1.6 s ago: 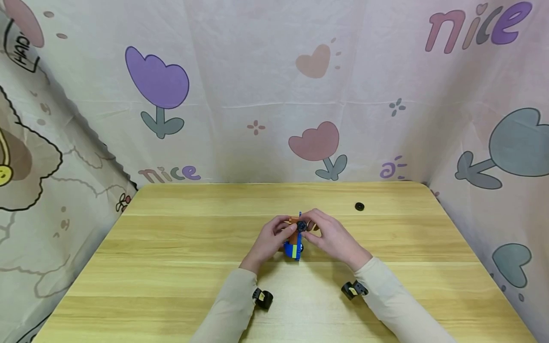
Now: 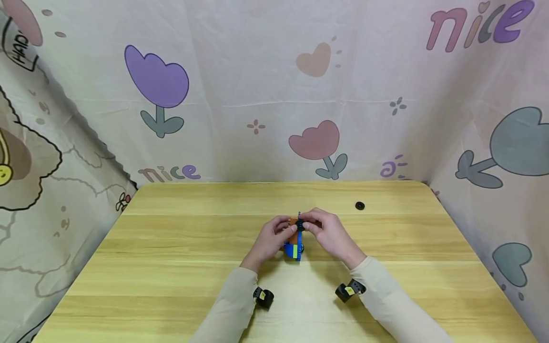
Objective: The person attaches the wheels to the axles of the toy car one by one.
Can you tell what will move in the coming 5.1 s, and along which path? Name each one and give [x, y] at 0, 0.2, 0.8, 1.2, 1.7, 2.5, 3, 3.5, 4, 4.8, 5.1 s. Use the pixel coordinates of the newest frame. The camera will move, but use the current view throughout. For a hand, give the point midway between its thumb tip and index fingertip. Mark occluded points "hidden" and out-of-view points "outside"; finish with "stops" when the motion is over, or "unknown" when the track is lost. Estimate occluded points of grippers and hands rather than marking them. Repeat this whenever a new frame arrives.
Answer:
right hand: [296, 223] [296, 222] [295, 221] [298, 221] [307, 217] [332, 215] [350, 208] [356, 204] [357, 205] [356, 208] [359, 209]

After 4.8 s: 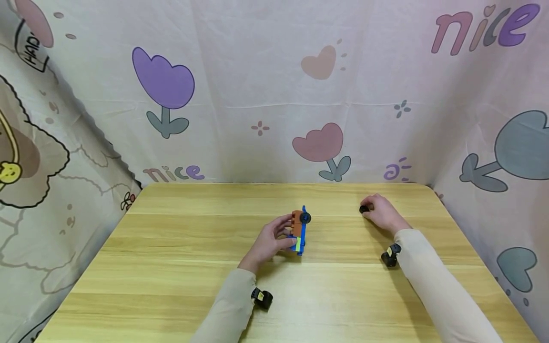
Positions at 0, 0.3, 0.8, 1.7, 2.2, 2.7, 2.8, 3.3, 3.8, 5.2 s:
black toy wheel: [364, 209] [366, 210] [367, 212] [361, 217] [359, 219] [356, 221] [355, 220] [351, 223] [346, 226] [338, 231]
right hand: [359, 210] [362, 211] [362, 214] [356, 218] [355, 221] [352, 223] [352, 223] [347, 226] [342, 229] [333, 234]

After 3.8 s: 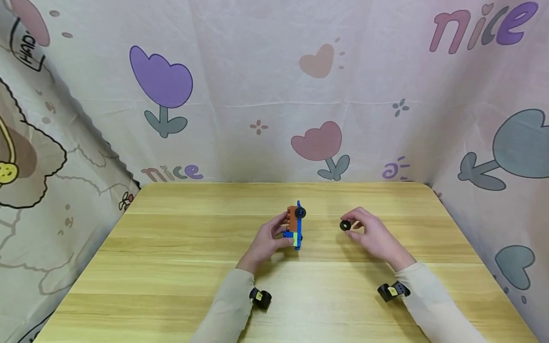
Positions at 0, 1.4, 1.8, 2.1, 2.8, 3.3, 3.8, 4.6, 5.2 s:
black toy wheel: [345, 225] [337, 231] [331, 233] [327, 235] [322, 236] [319, 238] [315, 238] [309, 237] [307, 239]
right hand: [340, 228] [332, 233] [326, 236] [322, 238] [316, 241] [313, 242] [309, 242] [304, 241] [302, 243]

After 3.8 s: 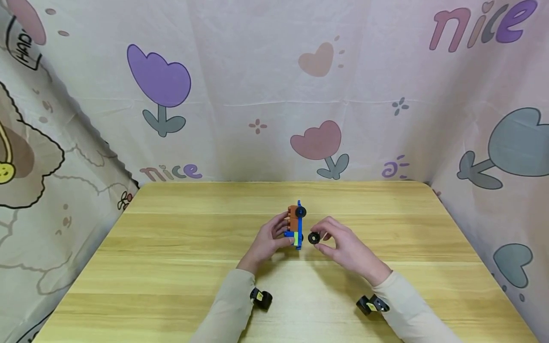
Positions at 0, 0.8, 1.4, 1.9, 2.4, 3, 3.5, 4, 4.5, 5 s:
black toy wheel: [300, 212] [301, 212] [303, 213] [303, 212] [303, 212] [303, 212] [303, 212] [306, 214] [311, 217] [314, 222]
black toy wheel: [314, 237] [308, 237] [306, 239] [306, 239] [305, 239] [304, 238] [305, 239] [305, 241] [305, 244] [302, 246]

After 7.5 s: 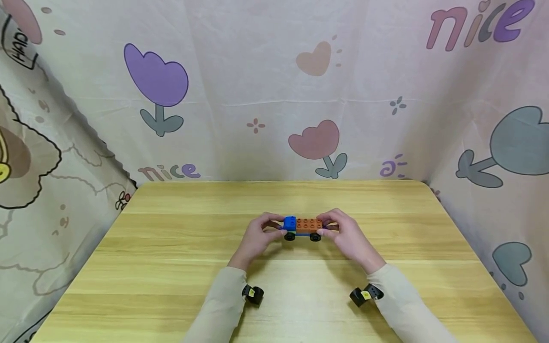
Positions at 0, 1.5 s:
blue and orange toy truck: [303, 227] [295, 204]
black toy wheel: [315, 237] [305, 212]
black toy wheel: [290, 236] [284, 211]
left hand: [280, 227] [275, 202]
right hand: [313, 226] [304, 204]

